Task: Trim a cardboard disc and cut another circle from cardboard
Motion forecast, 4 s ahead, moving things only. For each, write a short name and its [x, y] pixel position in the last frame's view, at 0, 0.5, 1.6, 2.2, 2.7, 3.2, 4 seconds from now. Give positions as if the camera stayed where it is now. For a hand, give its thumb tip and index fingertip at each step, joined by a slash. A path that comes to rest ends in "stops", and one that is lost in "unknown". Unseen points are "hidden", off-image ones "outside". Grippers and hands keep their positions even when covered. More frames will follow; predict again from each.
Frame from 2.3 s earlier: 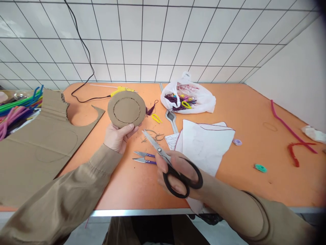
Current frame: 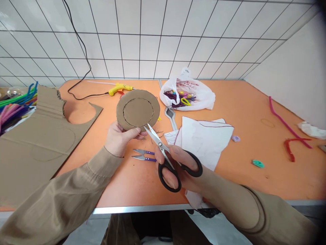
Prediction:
round cardboard disc: [138, 111] [142, 114] [138, 113] [140, 116] [141, 119] [140, 116] [135, 112]
black-handled scissors: [167, 154] [167, 152] [165, 152] [173, 153] [180, 140] [177, 130] [154, 141]
right hand: [167, 147]/[161, 163] [170, 141]/[159, 160] [172, 139]/[159, 161] [178, 153]/[165, 165] [179, 151]/[165, 146] [166, 138]/[172, 127] [142, 154]/[149, 141]

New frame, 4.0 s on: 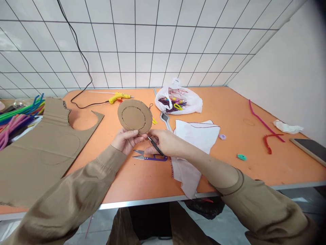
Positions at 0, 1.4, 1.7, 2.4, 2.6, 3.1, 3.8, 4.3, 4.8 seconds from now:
round cardboard disc: [135, 117] [140, 122] [145, 126] [152, 131] [153, 134] [147, 129] [141, 126] [140, 131] [142, 135]
black-handled scissors: [152, 142] [170, 116] [163, 133] [175, 118] [173, 118] [181, 117] [167, 122] [166, 124] [161, 131]
left hand: [140, 132]/[142, 127] [139, 135]/[139, 132] [141, 139]/[139, 137] [149, 146]/[148, 144] [150, 138]/[151, 132] [145, 133]/[146, 128] [140, 128]/[140, 123] [135, 123]/[139, 122] [139, 126]/[145, 126]
right hand: [142, 154]/[147, 142] [166, 121]/[163, 116] [161, 136]/[157, 131] [164, 128]/[169, 118] [164, 128]/[167, 119] [166, 125]/[172, 116] [162, 127]/[160, 123] [159, 130]/[158, 125] [155, 138]/[155, 136]

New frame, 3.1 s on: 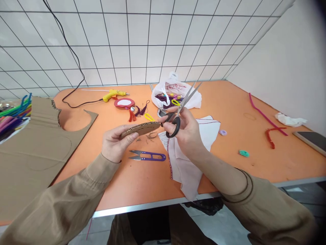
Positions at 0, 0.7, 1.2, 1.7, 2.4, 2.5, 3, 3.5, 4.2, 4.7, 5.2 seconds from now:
round cardboard disc: [141, 128] [135, 124] [135, 130] [138, 134] [134, 132] [135, 132] [139, 137] [139, 136] [133, 131] [131, 130] [135, 132]
black-handled scissors: [178, 113] [163, 120] [162, 122] [157, 130] [156, 127] [156, 128] [159, 134] [157, 129] [155, 139] [157, 119] [153, 131]
left hand: [140, 132]/[140, 127] [134, 127]/[134, 122] [129, 122]/[134, 121] [133, 125]/[140, 125] [129, 122]/[133, 120] [129, 123]/[134, 120] [134, 128]/[135, 127] [133, 127]/[135, 125] [127, 121]/[135, 119] [126, 121]/[131, 118] [129, 121]/[134, 120]
right hand: [162, 123]/[168, 112] [158, 125]/[156, 121] [155, 129]/[154, 123] [150, 137]/[151, 136] [155, 136]/[150, 124] [155, 135]/[151, 125] [162, 139]/[158, 132] [163, 135]/[161, 134] [162, 141]/[159, 143] [157, 122]/[151, 120] [156, 139]/[151, 132]

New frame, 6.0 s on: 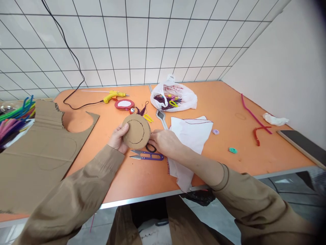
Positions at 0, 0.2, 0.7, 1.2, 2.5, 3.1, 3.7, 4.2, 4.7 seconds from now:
round cardboard disc: [136, 131] [136, 131] [136, 133] [137, 133] [139, 131] [137, 131] [141, 133] stops
left hand: [131, 123]/[134, 120] [130, 123]/[135, 121] [132, 123]/[137, 123] [133, 125]/[136, 124] [137, 126]/[132, 117] [142, 137]/[129, 111] [152, 152]/[137, 112] [153, 152]/[140, 112] [155, 150]/[138, 111]
right hand: [150, 140]/[151, 143] [148, 135]/[144, 136] [148, 136]/[145, 139] [149, 139]/[149, 143] [156, 144]/[159, 148] [151, 143]/[150, 148] [151, 143]/[151, 149] [154, 144]/[154, 150] [156, 142]/[157, 148]

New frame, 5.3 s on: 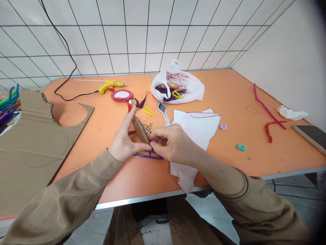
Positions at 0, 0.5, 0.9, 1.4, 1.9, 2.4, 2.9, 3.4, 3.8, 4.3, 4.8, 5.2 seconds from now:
left hand: [152, 149]/[137, 105] [152, 148]/[136, 105] [151, 149]/[140, 106] [151, 148]/[145, 113] [152, 145]/[144, 112] [150, 148]/[145, 113] [151, 149]/[144, 113] [151, 146]/[140, 112] [152, 144]/[141, 113] stops
right hand: [154, 143]/[155, 149] [154, 143]/[156, 149] [157, 130]/[158, 130] [153, 138]/[154, 136] [151, 138]/[153, 136] [152, 138]/[153, 141] [152, 138]/[153, 141] [153, 138]/[154, 141] [153, 136]/[153, 139] [153, 135]/[154, 137] [150, 137]/[152, 136] [153, 138]/[154, 137]

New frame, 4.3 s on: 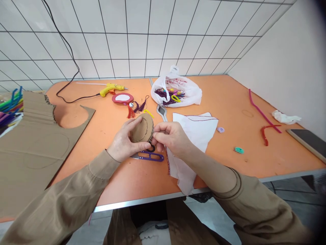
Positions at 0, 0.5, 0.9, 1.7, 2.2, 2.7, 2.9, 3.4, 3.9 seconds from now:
left hand: [151, 145]/[142, 118] [151, 144]/[142, 117] [152, 144]/[142, 117] [152, 145]/[140, 116] [143, 129]/[135, 112] [140, 134]/[143, 119] [139, 130]/[147, 124] [140, 132]/[146, 124] [141, 134]/[145, 124]
right hand: [153, 137]/[154, 139] [150, 139]/[152, 138] [153, 140]/[154, 139] [151, 141]/[151, 142] [153, 137]/[156, 140] [156, 131]/[160, 135] [155, 130]/[159, 133] [155, 132]/[160, 135] [155, 134]/[158, 137]

